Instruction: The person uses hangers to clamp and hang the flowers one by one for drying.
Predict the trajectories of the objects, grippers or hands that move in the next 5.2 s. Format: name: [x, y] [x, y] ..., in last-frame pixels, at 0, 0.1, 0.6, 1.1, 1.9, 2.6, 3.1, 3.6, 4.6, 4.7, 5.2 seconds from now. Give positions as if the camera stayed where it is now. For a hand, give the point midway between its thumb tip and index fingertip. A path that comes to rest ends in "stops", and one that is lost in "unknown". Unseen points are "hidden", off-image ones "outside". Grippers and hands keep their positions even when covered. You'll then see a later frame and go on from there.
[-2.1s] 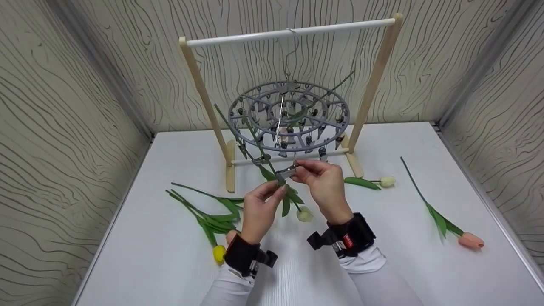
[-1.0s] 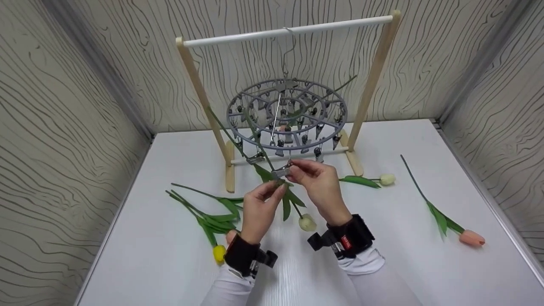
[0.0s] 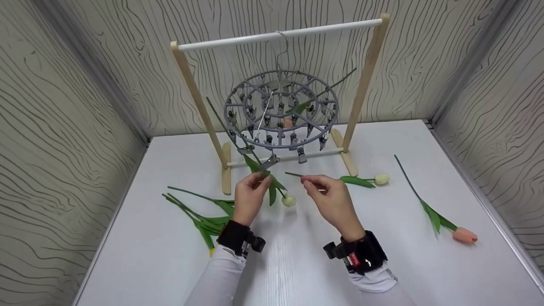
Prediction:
cream tulip: [264, 171] [264, 170] [258, 165] [253, 164] [246, 158] stops
cream tulip: [338, 178] [338, 178] [338, 178] [338, 178] [339, 180] [337, 179] [338, 186] [334, 200] [302, 217] stops
left hand: [278, 183] [276, 181] [273, 178] [267, 177] [282, 221] [290, 226] [295, 228] [301, 233] [314, 223] [314, 223] [318, 224]
right hand: [309, 188] [313, 190] [331, 202] [348, 202] [351, 188] [363, 186] [366, 196] [364, 212] [320, 237] [320, 235] [324, 220]

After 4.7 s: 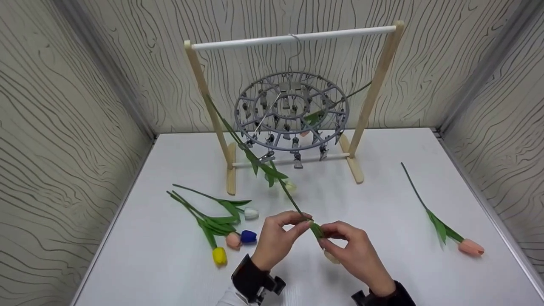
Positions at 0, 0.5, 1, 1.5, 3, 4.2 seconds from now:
cream tulip: [309, 222] [312, 220] [311, 215] [312, 206] [298, 212] [289, 189]
left hand: [318, 228] [323, 229] [321, 229] [322, 223] [312, 223] [303, 197]
right hand: [324, 241] [330, 226] [318, 211] [318, 208] [313, 165] [314, 173]

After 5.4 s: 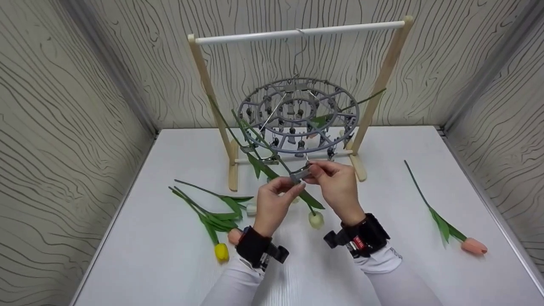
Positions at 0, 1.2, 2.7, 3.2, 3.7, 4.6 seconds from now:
cream tulip: [295, 183] [298, 182] [282, 162] stops
left hand: [309, 191] [307, 191] [288, 197] [289, 200] [279, 210] [284, 219]
right hand: [315, 172] [309, 173] [304, 163] [318, 173] [368, 209] [439, 224]

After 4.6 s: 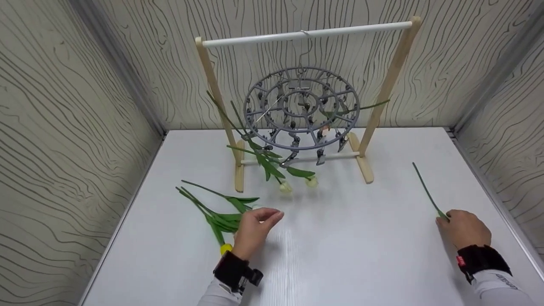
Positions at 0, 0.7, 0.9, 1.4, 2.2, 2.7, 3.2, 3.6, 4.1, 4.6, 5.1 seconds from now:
pink tulip: [445, 218] [443, 217] [438, 208] [399, 197] [339, 220] [331, 223] [319, 217] [316, 213] [312, 208] [304, 199] [298, 189]
left hand: [290, 220] [297, 223] [304, 224] [316, 221] [337, 208] [337, 214] [328, 214] [325, 213] [320, 207] [311, 197] [302, 189]
right hand: [449, 227] [447, 228] [441, 220] [405, 213] [348, 238] [344, 241] [359, 185] [342, 156] [332, 164] [329, 170] [326, 174]

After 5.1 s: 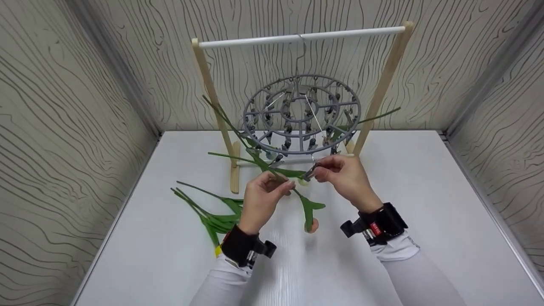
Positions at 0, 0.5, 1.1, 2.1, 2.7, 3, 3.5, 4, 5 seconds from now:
pink tulip: [294, 190] [293, 183] [294, 180] [291, 174] [284, 171] [283, 169] [284, 170] [289, 167] [298, 166]
left hand: [298, 190] [298, 182] [298, 178] [287, 175] [275, 185] [270, 189] [266, 188] [263, 187] [229, 195]
right hand: [321, 175] [319, 180] [317, 180] [311, 172] [305, 171] [302, 170] [304, 170] [307, 171] [329, 187]

